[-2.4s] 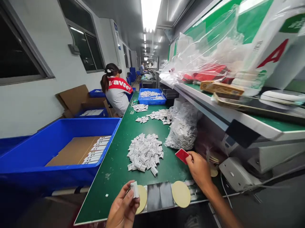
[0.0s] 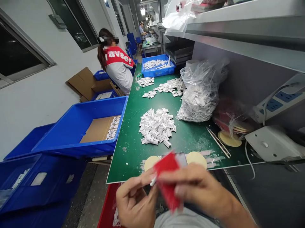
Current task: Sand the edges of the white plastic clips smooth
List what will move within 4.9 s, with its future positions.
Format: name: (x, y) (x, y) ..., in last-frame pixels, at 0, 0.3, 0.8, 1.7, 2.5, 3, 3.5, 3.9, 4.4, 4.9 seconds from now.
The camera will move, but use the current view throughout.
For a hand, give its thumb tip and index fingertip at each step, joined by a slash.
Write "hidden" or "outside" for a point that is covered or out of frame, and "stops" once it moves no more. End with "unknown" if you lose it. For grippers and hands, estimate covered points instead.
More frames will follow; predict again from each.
red sanding block: (169, 181) (183, 159) (193, 143) (183, 138) (193, 163) (184, 146) (186, 156) (184, 161) (206, 157) (207, 158)
white plastic clip: (153, 181) (152, 166) (161, 177) (163, 171) (162, 183) (163, 176) (164, 184) (177, 181) (192, 55) hidden
left hand: (158, 176)/(138, 175) (149, 165)/(150, 161) (161, 178)/(158, 175) (163, 181)/(159, 186) (164, 183)/(156, 190) (163, 194)/(165, 194) (159, 201)/(166, 197) (176, 184)/(171, 190) (198, 53)/(193, 55) (216, 72)/(213, 68)
right hand: (173, 160)/(164, 147) (185, 164)/(177, 151) (192, 160)/(186, 150) (181, 156)/(171, 147) (205, 169)/(187, 162) (182, 170)/(175, 155) (186, 161)/(180, 151) (190, 160)/(182, 151) (209, 157)/(199, 152) (212, 159)/(201, 155)

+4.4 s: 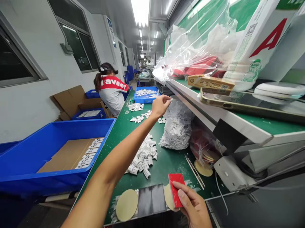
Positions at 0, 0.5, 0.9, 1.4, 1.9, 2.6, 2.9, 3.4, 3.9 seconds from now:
red sanding block: (177, 189) (179, 191) (187, 195) (193, 197) (150, 188) (156, 168) (146, 175) (155, 192) (145, 197)
white plastic clip: hidden hidden hidden (150, 139) (141, 196) (123, 216) (124, 208) (118, 202) hidden
left hand: (174, 100)/(172, 100) (188, 112)/(186, 109) (161, 134)/(159, 129) (152, 137)/(150, 137) (142, 199)/(136, 191) (125, 218)/(108, 202) (126, 214)/(107, 206) (116, 205)/(117, 195) unknown
right hand: (179, 189)/(173, 184) (182, 191)/(175, 188) (191, 194)/(183, 185) (196, 195)/(188, 187) (145, 203)/(141, 193) (153, 179)/(151, 170) (141, 196)/(135, 187) (157, 199)/(150, 185) (152, 211)/(141, 201)

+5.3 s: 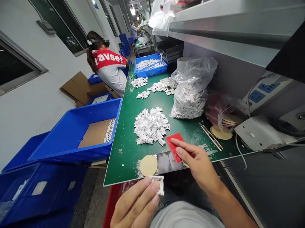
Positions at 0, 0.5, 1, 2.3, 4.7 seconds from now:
red sanding block: (177, 147) (194, 181) (171, 168) (182, 214) (159, 180)
white plastic clip: (158, 185) (161, 174) hidden (162, 176) hidden
left hand: (150, 199)/(156, 194) (157, 185)/(155, 187) unknown
right hand: (176, 151)/(170, 143) (198, 182)/(181, 173) (176, 159)/(171, 144) outside (183, 137)/(180, 126)

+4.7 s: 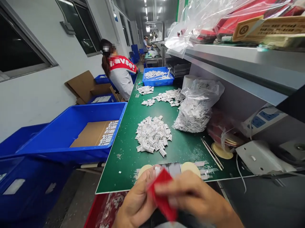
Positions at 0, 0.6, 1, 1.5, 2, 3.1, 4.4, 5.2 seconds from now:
red sanding block: (163, 194) (165, 197) (168, 177) (176, 189) (165, 180) (163, 222) (183, 179) (169, 181)
white plastic clip: hidden (151, 186) (148, 184) (154, 185) (153, 195) hidden (153, 190) (161, 191)
left hand: (156, 171)/(159, 169) (153, 182)/(132, 167) (152, 183)/(134, 176) (154, 187)/(144, 189) (152, 193)/(141, 202) (153, 195)/(145, 194) (147, 200)/(149, 207) (159, 187)/(163, 177)
right hand: (191, 150)/(186, 139) (165, 183)/(158, 169) (165, 175)/(159, 162) (185, 189)/(167, 183) (165, 167)/(159, 160) outside (190, 182)/(176, 171) (180, 194)/(165, 186)

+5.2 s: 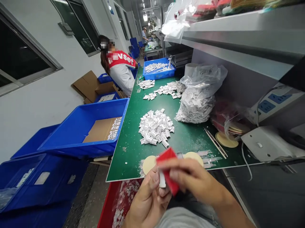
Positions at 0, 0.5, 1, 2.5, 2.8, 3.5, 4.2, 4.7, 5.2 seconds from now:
red sanding block: (168, 170) (209, 154) (224, 157) (172, 158) (167, 150) (154, 182) (177, 160) (181, 150) (184, 149)
white plastic clip: (162, 179) (186, 71) hidden hidden hidden hidden hidden hidden hidden
white plastic clip: hidden hidden hidden (157, 167) (154, 167) (141, 184) (146, 165) (158, 177) (163, 181)
left hand: (159, 176)/(164, 167) (188, 72)/(186, 69) (169, 105)/(167, 102) (157, 169)/(154, 168) (153, 178)/(141, 171) (153, 176)/(136, 176) (142, 165)/(144, 162) (157, 177)/(155, 174) (162, 185)/(157, 185)
right hand: (178, 182)/(165, 175) (211, 170)/(201, 139) (229, 152)/(217, 141) (171, 163)/(165, 160) (165, 164)/(158, 158) (163, 170)/(153, 162) (178, 165)/(169, 156) (182, 164)/(175, 153) (176, 161)/(168, 151)

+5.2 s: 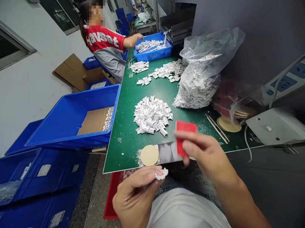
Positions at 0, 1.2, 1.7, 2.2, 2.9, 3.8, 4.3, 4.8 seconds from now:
red sanding block: (186, 139) (175, 162) (164, 200) (176, 174) (202, 133) (209, 145) (190, 140) (169, 147)
white plastic clip: (162, 174) (159, 179) (156, 167) (167, 173) (193, 186) hidden hidden hidden
white plastic clip: hidden hidden hidden hidden hidden hidden (149, 142) (149, 155)
left hand: (160, 178)/(154, 180) (158, 177)/(144, 190) (154, 185)/(147, 196) unknown
right hand: (176, 153)/(166, 141) (164, 152)/(157, 145) (180, 212)/(165, 225) (172, 152)/(161, 143) (200, 132)/(189, 127) (212, 144)/(200, 140) (195, 143)/(185, 133) (171, 155)/(163, 143)

